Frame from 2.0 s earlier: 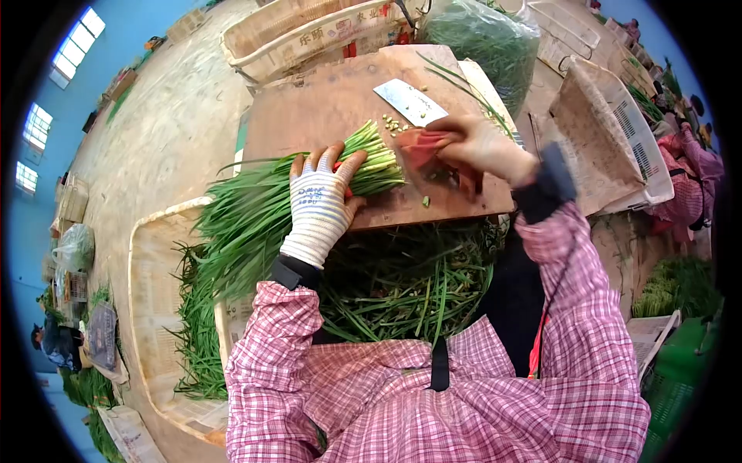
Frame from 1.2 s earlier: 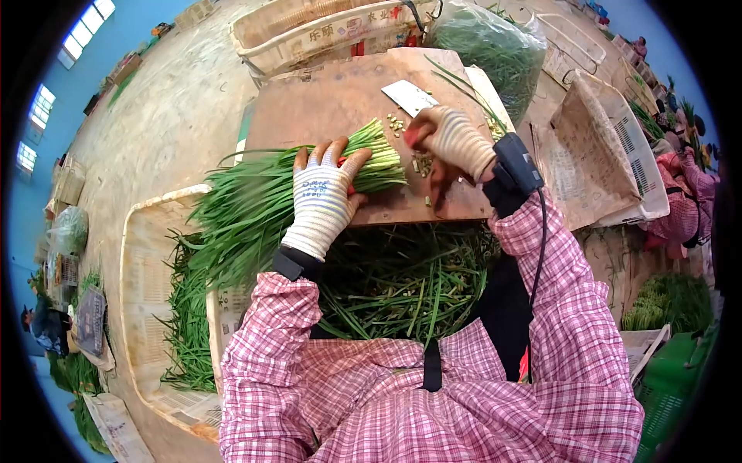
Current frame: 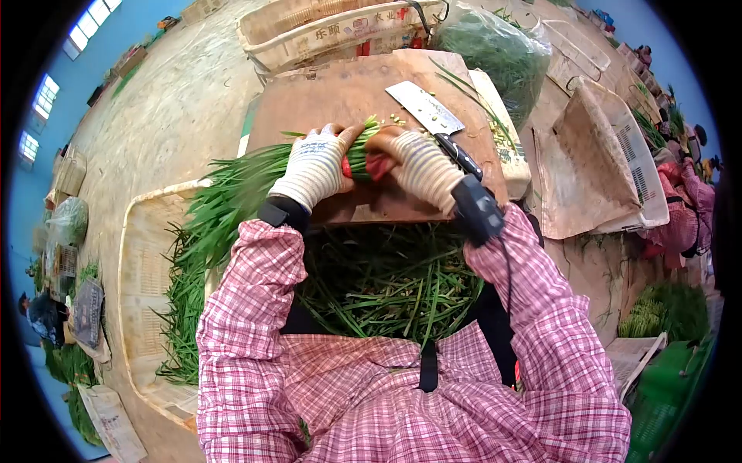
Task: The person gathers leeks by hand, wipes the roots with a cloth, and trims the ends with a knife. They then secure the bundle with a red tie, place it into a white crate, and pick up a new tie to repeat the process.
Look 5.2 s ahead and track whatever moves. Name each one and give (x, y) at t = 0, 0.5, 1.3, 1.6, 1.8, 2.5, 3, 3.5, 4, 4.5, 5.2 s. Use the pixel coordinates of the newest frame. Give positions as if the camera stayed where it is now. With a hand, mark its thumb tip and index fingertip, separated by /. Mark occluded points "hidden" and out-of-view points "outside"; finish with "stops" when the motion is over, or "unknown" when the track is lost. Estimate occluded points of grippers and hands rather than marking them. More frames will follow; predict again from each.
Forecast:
leek bundle with red band: (278, 174) (285, 171) (285, 173) (287, 169) (282, 170) (270, 159) (276, 165) (276, 166) (277, 165) (362, 189) (158, 318)
red-orange cloth: (380, 168) (418, 155) (390, 113) (404, 119) (375, 126) (369, 140) (407, 153) (425, 152) stops
left hand: (347, 184)/(358, 128) (347, 181)/(359, 126) (351, 190)/(347, 134) (348, 187)/(347, 133) (342, 184)/(346, 132) (334, 188)/(336, 120) (333, 193)/(333, 125) (335, 195)/(331, 124) (321, 183)/(320, 117) (403, 291)/(328, 124) (131, 362)/(86, 302)
right hand: (397, 151)/(382, 139) (414, 136)/(403, 123) (386, 119)/(377, 102) (397, 115)/(392, 107) (387, 125)/(390, 121) (388, 135)/(372, 117) (405, 139)/(410, 110) (373, 137)/(379, 111) (402, 174)/(404, 148) (351, 279)/(359, 146) (452, 279)/(477, 174)

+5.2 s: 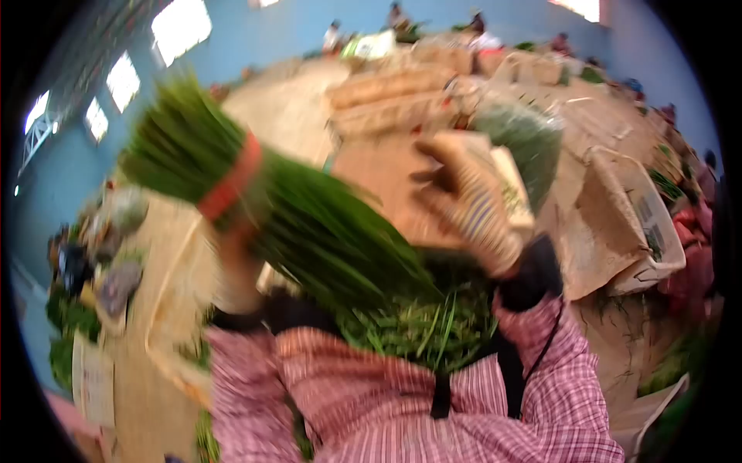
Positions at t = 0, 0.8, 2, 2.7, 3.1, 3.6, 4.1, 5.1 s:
leek bundle with red band: (272, 203) outside hidden hidden hidden hidden hidden hidden
red-orange cloth: (447, 202) (447, 202) (447, 202) (447, 202) (451, 212) (423, 203) (375, 229) (393, 255)
black-handled cleaver: (459, 182) (459, 182) (459, 182) (459, 182) (455, 182) (457, 183) (463, 165) (431, 230)
red tie strip: hidden hidden hidden (490, 273) (435, 223) (387, 168) (394, 248) (416, 276)
left hand: (241, 215)/(229, 179) outside (273, 364)/(266, 367) (515, 297)/(517, 289) (451, 211)/(453, 192) (404, 177)/(400, 184) (358, 199)/(357, 206) (378, 230)/(376, 236)
right hand: (420, 189)/(426, 148) (464, 250)/(454, 244) (554, 429)/(557, 426) (516, 325)/(513, 321) (475, 210)/(475, 197) (464, 200)/(473, 198) (477, 181)/(482, 172) (458, 238)/(459, 228)

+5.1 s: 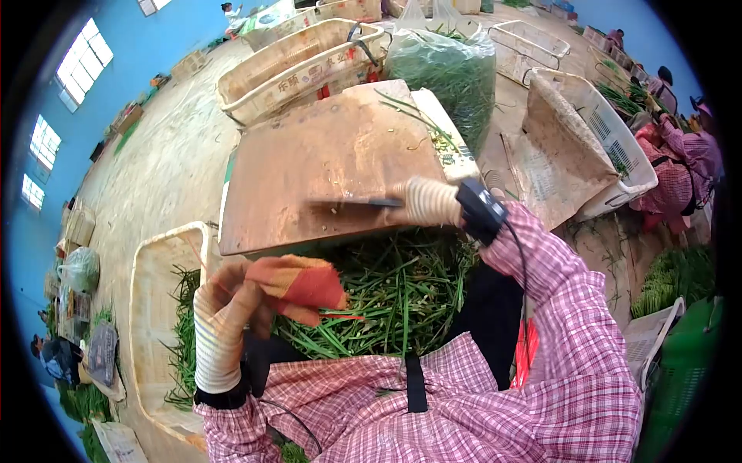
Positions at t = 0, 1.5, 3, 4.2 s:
red-orange cloth: (296, 287) (398, 168) stops
black-handled cleaver: (359, 205) (413, 128) stops
red tie strip: (325, 315) (432, 186) (299, 171) (303, 173)
left hand: (256, 279)/(264, 276) (321, 189)/(346, 190) (245, 173)/(248, 173) (219, 276)/(208, 285)
right hand: (386, 218)/(386, 202) (477, 177)/(455, 167) (350, 138)/(352, 145) (250, 227)/(243, 225)

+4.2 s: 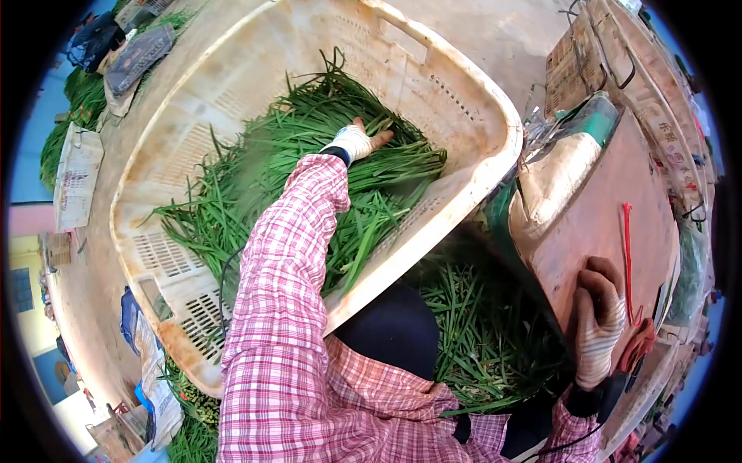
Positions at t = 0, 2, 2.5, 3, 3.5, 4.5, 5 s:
loose handful of leeks: (365, 156) (543, 457) outside outside outside outside (490, 459)
left hand: (391, 135)/(355, 117) outside/(642, 441) outside outside outside outside outside/(482, 457)
right hand: (584, 294)/(585, 278) (669, 385)/(682, 346) (603, 424)/(605, 406) (528, 455)/(557, 427) outside/(582, 448) (551, 450)/(552, 434) outside/(550, 445)

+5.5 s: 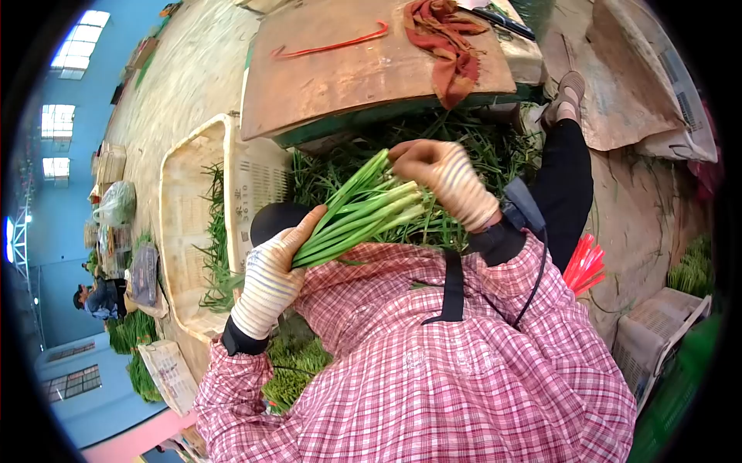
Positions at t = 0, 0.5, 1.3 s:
loose handful of leeks: (330, 231) (316, 232) (302, 223)
left hand: (294, 263)/(322, 209) (293, 247)/(316, 200) (276, 236)/(300, 190)
right hand: (403, 171)/(398, 164) (407, 165)/(418, 162) (442, 148)/(446, 142)

